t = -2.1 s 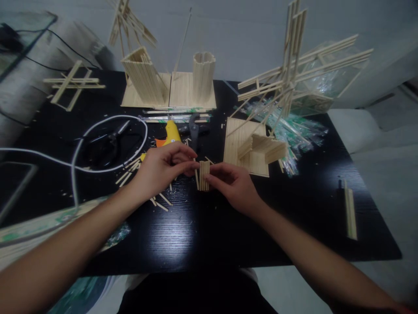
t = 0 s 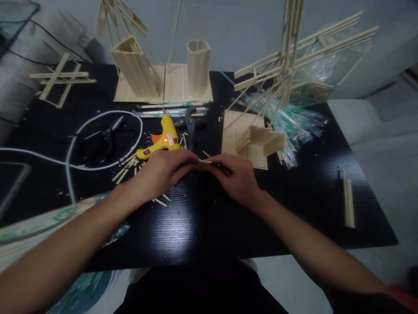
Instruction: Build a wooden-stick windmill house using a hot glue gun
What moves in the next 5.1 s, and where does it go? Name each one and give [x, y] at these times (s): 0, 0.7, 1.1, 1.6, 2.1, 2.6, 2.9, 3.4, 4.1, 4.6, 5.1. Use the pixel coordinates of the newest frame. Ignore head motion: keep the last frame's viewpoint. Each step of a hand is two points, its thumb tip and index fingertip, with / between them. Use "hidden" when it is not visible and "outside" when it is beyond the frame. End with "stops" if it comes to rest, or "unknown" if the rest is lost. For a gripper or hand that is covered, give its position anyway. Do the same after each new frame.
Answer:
small wooden stick panel: [204, 163] [204, 163] [205, 163] [205, 163] [205, 164] [204, 163] [205, 163] [205, 163] [209, 162] [213, 159] [213, 157]
left hand: [195, 164]/[199, 165] [194, 165]/[197, 166] [196, 165]/[199, 165] [199, 164]/[201, 165] [199, 164]/[201, 166] [198, 165]/[201, 166] [198, 165]/[201, 165] [200, 165]/[200, 164] [201, 169]/[201, 166] [176, 142]/[177, 148] [163, 148]/[161, 135]
right hand: [205, 167]/[202, 165] [204, 167]/[202, 164] [205, 167]/[202, 164] [205, 167]/[203, 165] [204, 167]/[202, 165] [204, 167]/[202, 165] [205, 166]/[202, 165] [204, 167]/[204, 164] [210, 164]/[210, 162] [212, 158]/[215, 158] [216, 154]/[217, 155]

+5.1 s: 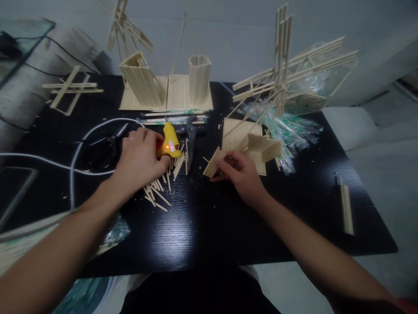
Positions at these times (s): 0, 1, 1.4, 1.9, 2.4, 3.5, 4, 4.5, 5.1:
small wooden stick panel: [214, 163] [217, 159] [216, 161] [216, 162] [213, 165] [209, 172] [212, 166] stops
yellow hot glue gun: [168, 143] [163, 139] [169, 151] [170, 152] [169, 148] [152, 123] [163, 135] stops
left hand: [165, 154]/[163, 141] [161, 141]/[168, 162] [168, 155]/[166, 173] [169, 157]/[165, 175] [169, 153]/[163, 171] [161, 135]/[159, 142] [160, 145]/[158, 132] [165, 150]/[157, 148] [173, 187]/[165, 165]
right hand: [216, 160]/[217, 161] [217, 162]/[216, 160] [216, 162]/[216, 160] [216, 163]/[217, 162] [214, 168]/[214, 165] [210, 174]/[210, 171] [212, 167]/[211, 164] stops

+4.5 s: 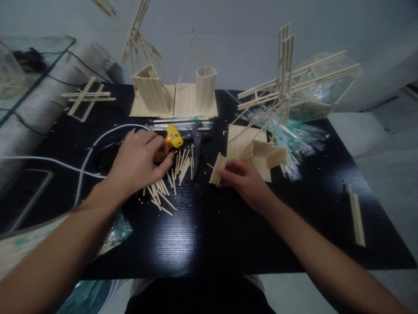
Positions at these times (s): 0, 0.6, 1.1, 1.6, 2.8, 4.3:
small wooden stick panel: [218, 170] [218, 170] [217, 172] [213, 176] [210, 180] [210, 175]
short wooden stick: hidden hidden [178, 171] [199, 177] [203, 179] hidden
left hand: [171, 155]/[164, 153] [178, 192]/[171, 170] [181, 178]/[184, 163] [201, 177]/[200, 162] [204, 178]/[200, 165] [203, 177]/[204, 176]
right hand: [218, 172]/[217, 169] [218, 172]/[218, 169] [216, 174]/[216, 172] [212, 180]/[212, 176] [208, 185]/[208, 179] [210, 179]/[208, 176]

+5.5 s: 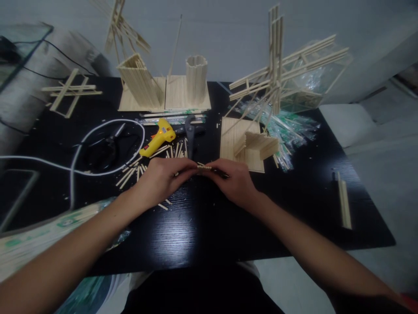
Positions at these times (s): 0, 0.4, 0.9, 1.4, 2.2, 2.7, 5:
small wooden stick panel: [204, 168] [205, 168] [204, 168] [204, 168] [208, 165] [209, 165] [215, 160]
yellow hot glue gun: [161, 136] [161, 136] [161, 136] [161, 136] [161, 136] [161, 136] [168, 147]
left hand: [196, 171]/[198, 170] [196, 171]/[199, 171] [197, 171]/[198, 171] [195, 171]/[197, 168] [157, 134]/[154, 138] [152, 131]/[151, 135] [168, 150]/[164, 169]
right hand: [202, 173]/[200, 170] [203, 173]/[200, 171] [203, 173]/[200, 171] [203, 173]/[201, 171] [209, 165]/[209, 167] [211, 165]/[210, 165] [215, 160]/[213, 161]

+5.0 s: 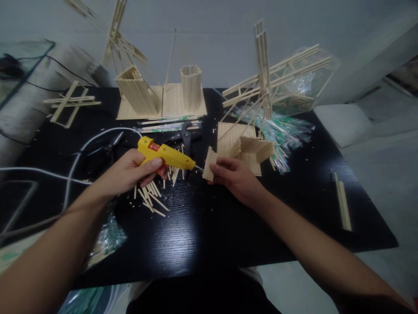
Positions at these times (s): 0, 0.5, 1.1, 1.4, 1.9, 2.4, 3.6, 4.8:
small wooden stick panel: [210, 165] [207, 169] [205, 176] [207, 171] [209, 167] [209, 167] [201, 175] [198, 179]
yellow hot glue gun: [164, 154] [163, 152] [157, 143] [145, 131] [154, 141] stops
short wooden stick: hidden hidden hidden [164, 174] [164, 174] [164, 174] [186, 179] [191, 181]
left hand: [164, 157]/[161, 175] [162, 156]/[159, 175] [161, 149]/[162, 167] [151, 141]/[149, 142] [154, 154]/[150, 139] [168, 185]/[167, 166] [188, 161]/[184, 173] [196, 166]/[189, 177]
right hand: [211, 166]/[209, 166] [208, 170]/[203, 169] [204, 178]/[202, 177] [206, 172]/[203, 172] [208, 167]/[207, 167] [208, 167]/[207, 167] [200, 179]/[197, 175] [197, 183]/[194, 178]

